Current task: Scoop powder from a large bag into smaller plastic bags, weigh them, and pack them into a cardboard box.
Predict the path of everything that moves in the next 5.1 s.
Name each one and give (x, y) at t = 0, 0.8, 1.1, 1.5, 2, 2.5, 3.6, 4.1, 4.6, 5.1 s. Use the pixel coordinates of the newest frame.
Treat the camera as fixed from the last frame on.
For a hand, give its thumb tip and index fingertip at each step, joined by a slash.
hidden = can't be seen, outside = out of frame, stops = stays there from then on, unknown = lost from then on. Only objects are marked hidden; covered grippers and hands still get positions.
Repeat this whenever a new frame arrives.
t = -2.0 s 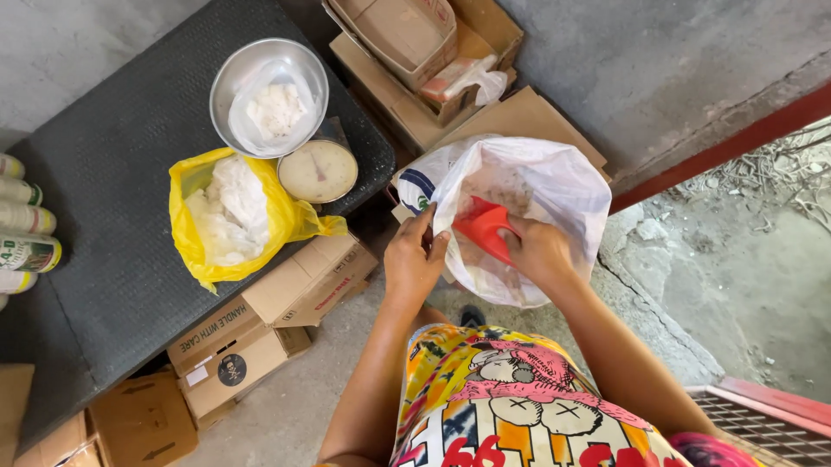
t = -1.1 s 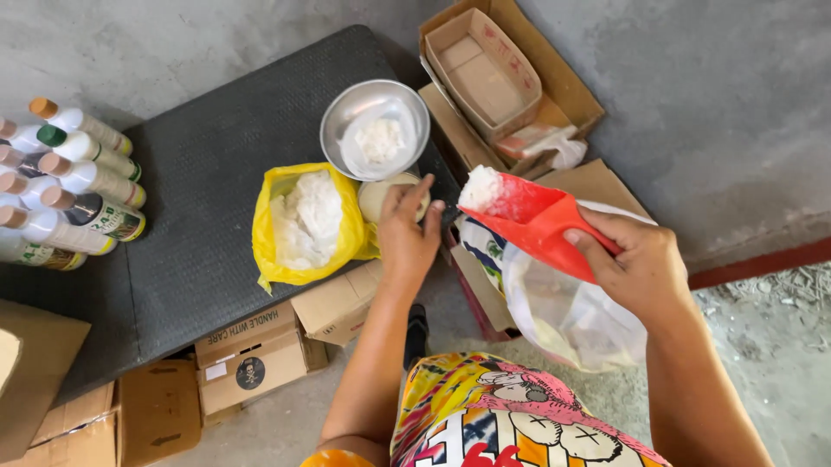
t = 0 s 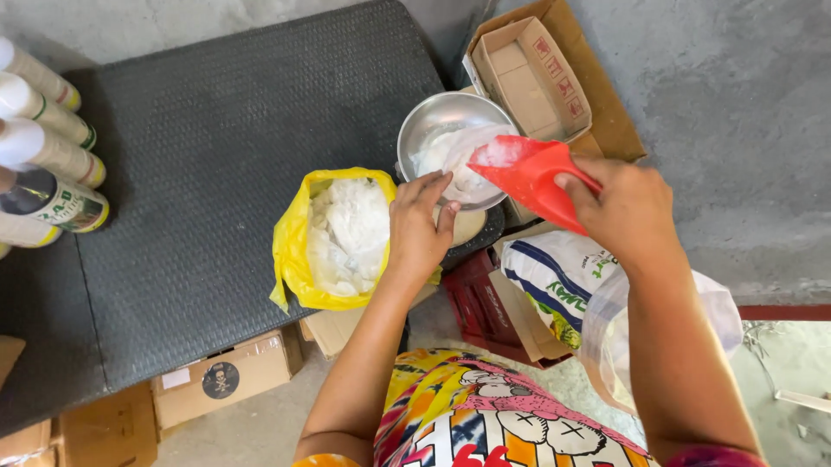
red plastic scoop: (535, 178) (793, 412) (731, 442) (658, 367) (624, 335) (644, 376) (672, 378) (752, 438) (700, 349) (550, 198)
left hand: (452, 207)/(449, 175) (630, 390)/(629, 355) (655, 429)/(668, 392) (646, 425)/(658, 387) (644, 403)/(662, 366) (627, 390)/(655, 368) (652, 396)/(665, 373) (689, 425)/(694, 395) (591, 339)/(594, 312) (476, 221)/(462, 183)
right hand: (563, 184)/(568, 169) outside (760, 460)/(770, 425) (676, 376)/(678, 348) (636, 339)/(633, 319) (657, 390)/(668, 364) (680, 399)/(702, 373) outside/(801, 443) (732, 381)/(757, 340) (565, 205)/(576, 169)

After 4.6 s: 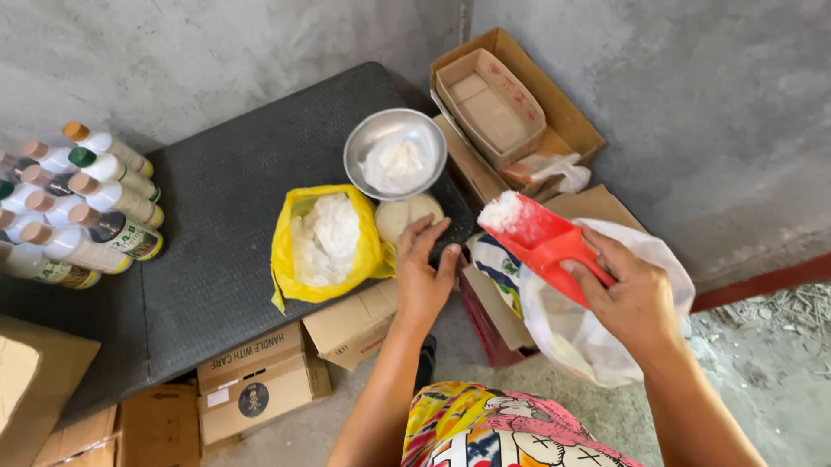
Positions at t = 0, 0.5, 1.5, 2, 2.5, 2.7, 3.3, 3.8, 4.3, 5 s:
red plastic scoop: (543, 244) (417, 145) (578, 249) (618, 321) (547, 276) (538, 295) (559, 308) (533, 300) (590, 317) (586, 295)
left hand: (453, 247)/(445, 221) (388, 183)/(377, 157) (491, 252)/(494, 227) (538, 303)/(526, 267) (537, 293)/(535, 262) (535, 289)/(532, 259) (532, 294)/(531, 261) (532, 295)/(530, 263) (540, 300)/(533, 266) (502, 267)/(501, 240)
right hand: (570, 266)/(589, 229) (426, 148)/(433, 120) (609, 258)/(623, 241) (636, 336)/(649, 311) (552, 288)/(553, 257) (550, 301)/(550, 278) (570, 324)/(581, 310) (535, 307)/(546, 297) (607, 339)/(620, 311) (614, 315)/(620, 278)

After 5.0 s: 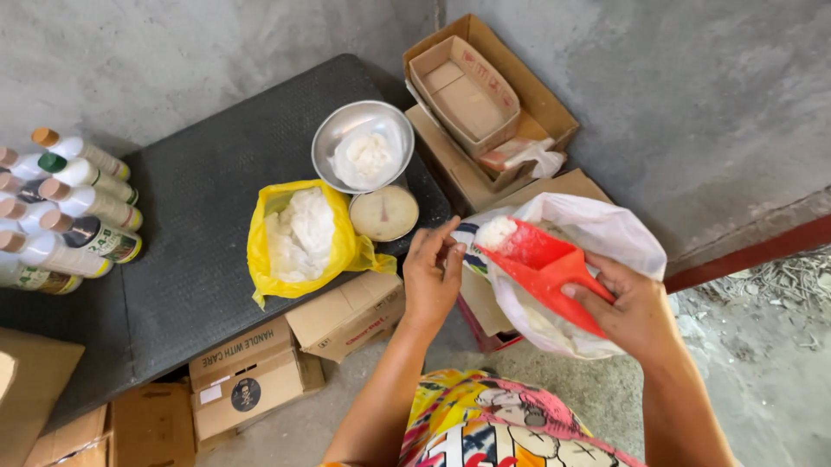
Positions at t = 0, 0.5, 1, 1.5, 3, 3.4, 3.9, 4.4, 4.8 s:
red plastic scoop: (543, 270) (409, 160) (344, 137) (347, 128) (581, 318) (538, 265) (558, 306) (543, 287) (551, 291)
small clear plastic bag of white powder: (367, 156) (367, 156) (353, 143) (349, 141) (379, 147) stops
left hand: (459, 246)/(457, 219) (321, 192)/(309, 168) (328, 165)/(324, 142) (322, 164)/(318, 142) (525, 258)/(518, 255) (513, 262)/(512, 247) stops
right hand: (569, 288)/(575, 252) (428, 174)/(444, 138) (361, 151)/(355, 116) (360, 137)/(359, 106) (592, 335)/(609, 318) (546, 279)/(565, 263) (568, 319)/(584, 306) (551, 303)/(566, 302) (559, 305)/(572, 292)

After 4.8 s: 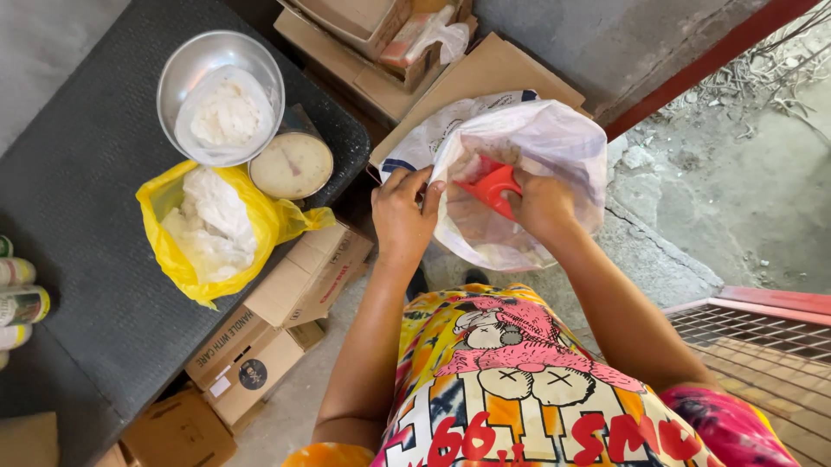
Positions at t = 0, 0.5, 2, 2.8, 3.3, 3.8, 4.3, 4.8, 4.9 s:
red plastic scoop: (492, 185) (531, 201) (146, 82) (228, 93) (487, 139) (527, 199) (510, 210) hidden hidden
small clear plastic bag of white powder: (226, 113) (226, 113) (204, 107) (210, 110) stops
left hand: (441, 185)/(433, 171) (441, 191)/(432, 175) (194, 153)/(174, 133) (203, 177)/(172, 152) (380, 195)/(359, 170) (439, 221)/(417, 200) (442, 229)/(423, 205) (203, 179)/(172, 129) (173, 167)/(154, 120)
right hand: (505, 196)/(513, 177) (563, 215)/(573, 181) (168, 85)/(138, 59) (250, 99)/(248, 53) (520, 143)/(522, 97) (542, 210)/(546, 177) (511, 219)/(500, 178) (244, 146)/(217, 118) (197, 121)/(174, 103)

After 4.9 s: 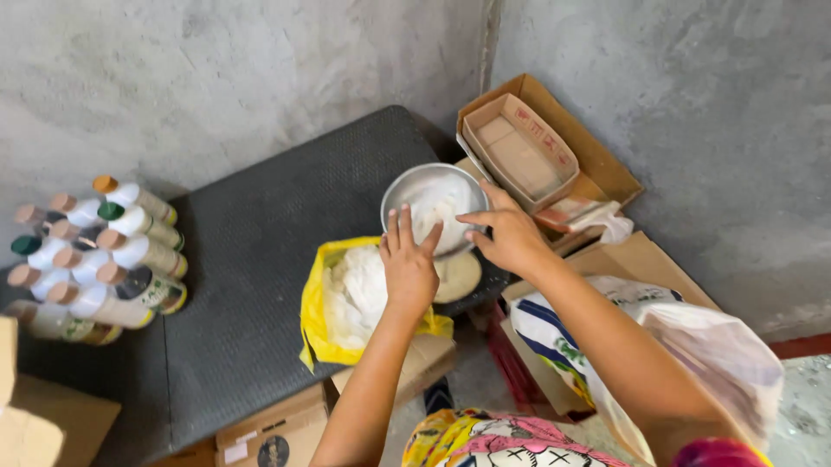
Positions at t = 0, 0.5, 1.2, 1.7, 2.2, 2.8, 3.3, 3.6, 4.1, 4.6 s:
small clear plastic bag of white powder: (438, 213) (432, 210) (466, 219) (465, 215) (438, 214) (473, 218) (476, 230) (476, 230) (495, 193) (455, 241)
left hand: (424, 258)/(438, 223) (384, 187)/(380, 188) (436, 185)/(384, 145) (480, 231)/(455, 200) (474, 210)/(470, 188) (474, 202)/(470, 209) (466, 194)/(462, 205) (465, 196)/(459, 204) (472, 167)/(475, 161) (453, 200)/(453, 195)
right hand: (470, 237)/(461, 219) (443, 144)/(443, 128) (453, 173)/(456, 164) (437, 191)/(439, 182) (433, 205)/(395, 193) (470, 167)/(463, 168) (474, 207)/(479, 205) (483, 211)/(485, 205) (465, 245)/(449, 246) (490, 201)/(482, 208)

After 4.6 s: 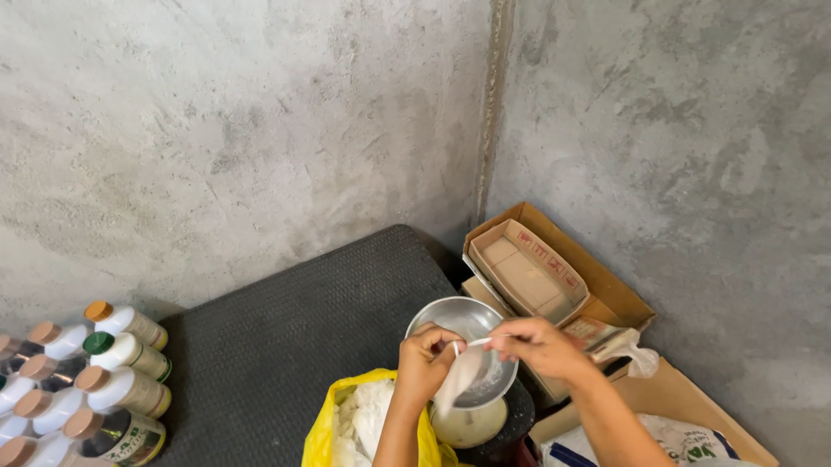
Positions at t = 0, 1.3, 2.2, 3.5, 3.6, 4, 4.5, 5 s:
small clear plastic bag of white powder: (460, 376) (458, 371) (460, 363) (371, 445) outside outside outside outside
left hand: (462, 346)/(463, 341) (456, 352)/(454, 353) (459, 360)/(448, 352) (337, 460)/(326, 463) outside outside outside outside
right hand: (499, 341)/(490, 347) (465, 352)/(466, 345) (461, 332)/(465, 331) (393, 402)/(387, 399) (378, 436)/(373, 435) outside outside outside

